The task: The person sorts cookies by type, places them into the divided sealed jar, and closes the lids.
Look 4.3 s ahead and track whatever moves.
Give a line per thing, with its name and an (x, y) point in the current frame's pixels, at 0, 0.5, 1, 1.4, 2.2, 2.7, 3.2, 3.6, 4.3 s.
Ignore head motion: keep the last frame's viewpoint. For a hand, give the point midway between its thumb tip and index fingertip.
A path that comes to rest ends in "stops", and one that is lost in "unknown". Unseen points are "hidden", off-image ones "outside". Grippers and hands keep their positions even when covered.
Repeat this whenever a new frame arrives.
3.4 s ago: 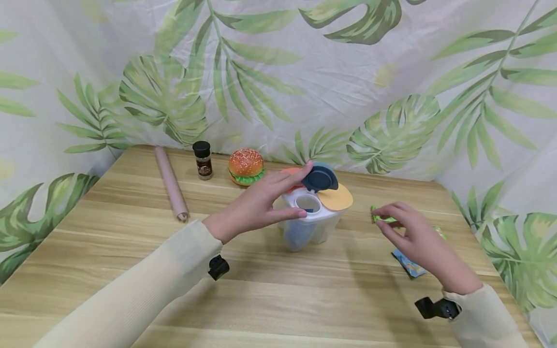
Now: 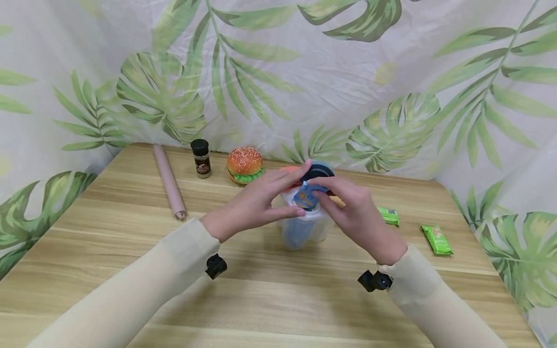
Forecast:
left hand: (296, 188) (297, 187) (297, 188) (297, 188) (297, 187) (294, 177) (290, 190) (289, 197) (289, 200)
right hand: (301, 191) (298, 202) (299, 208) (317, 190) (317, 177) (314, 184) (309, 196) (307, 208) (306, 214)

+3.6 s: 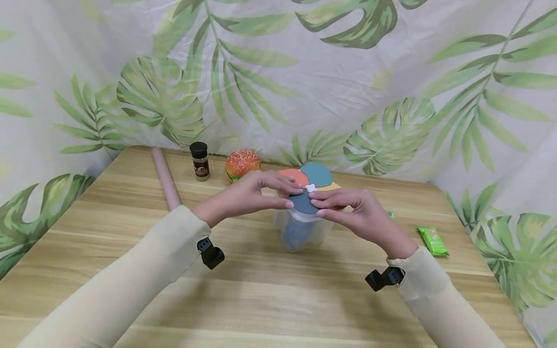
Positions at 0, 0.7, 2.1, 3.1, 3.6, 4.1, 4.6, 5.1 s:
right hand: (305, 211) (303, 216) (301, 218) (314, 176) (314, 176) (321, 181) (327, 193) (327, 205)

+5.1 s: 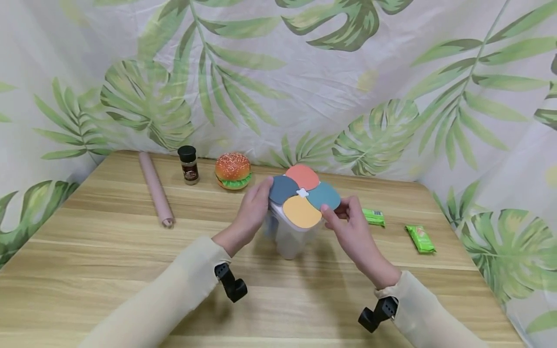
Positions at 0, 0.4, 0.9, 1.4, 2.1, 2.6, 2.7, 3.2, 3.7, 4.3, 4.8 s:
left hand: (264, 177) (264, 178) (266, 178) (274, 178) (280, 202) (283, 209) (283, 209) (285, 208) (285, 207) stops
right hand: (317, 205) (316, 208) (311, 199) (299, 210) (295, 220) (295, 220) (295, 221) (297, 221) (297, 219) (297, 209) (302, 195)

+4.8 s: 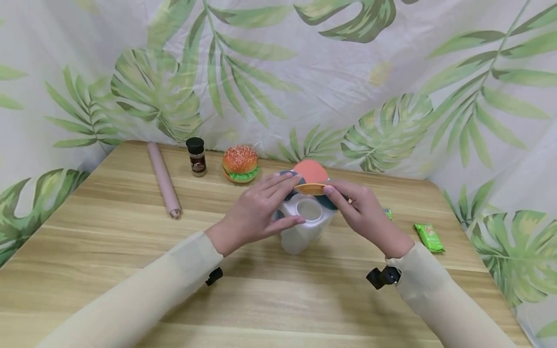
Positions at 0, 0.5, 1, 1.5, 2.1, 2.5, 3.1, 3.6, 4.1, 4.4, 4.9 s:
green cookie packet: (387, 214) (387, 214) (387, 214) (387, 214) (376, 212) (377, 213) (378, 218) (377, 191) (340, 191) (318, 193) (313, 198)
right hand: (310, 190) (310, 182) (312, 181) (355, 180) (359, 208) (360, 209) (360, 206) (364, 179) (338, 185) (318, 189) (309, 195)

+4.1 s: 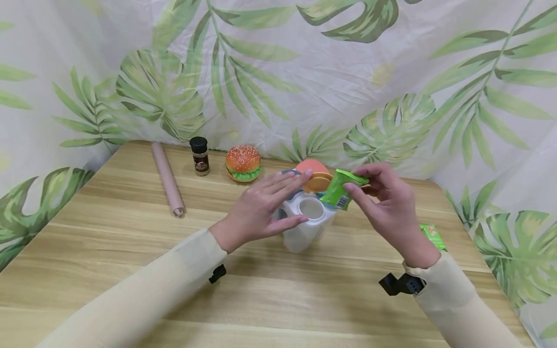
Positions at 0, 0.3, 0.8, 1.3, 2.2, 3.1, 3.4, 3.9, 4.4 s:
green cookie packet: (342, 189) (321, 191) (315, 196) (310, 205) (306, 209) (296, 234) stops
right hand: (340, 184) (321, 188) (311, 194) (301, 208) (302, 214) (356, 193) (385, 199) (417, 227) (416, 227)

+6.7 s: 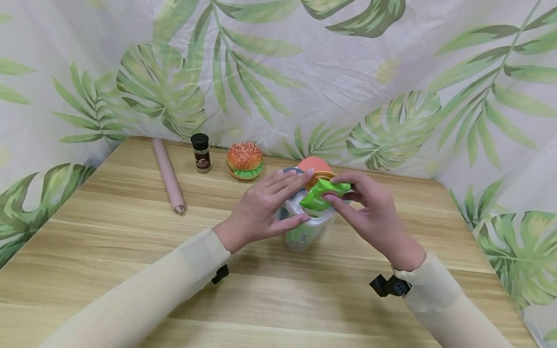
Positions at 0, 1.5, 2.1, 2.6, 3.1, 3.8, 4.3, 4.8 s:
green cookie packet: (324, 195) (310, 206) (314, 212) (314, 212) hidden hidden hidden hidden
right hand: (318, 193) (302, 220) (324, 179) (316, 202) (311, 217) (311, 219) (309, 218) (311, 199)

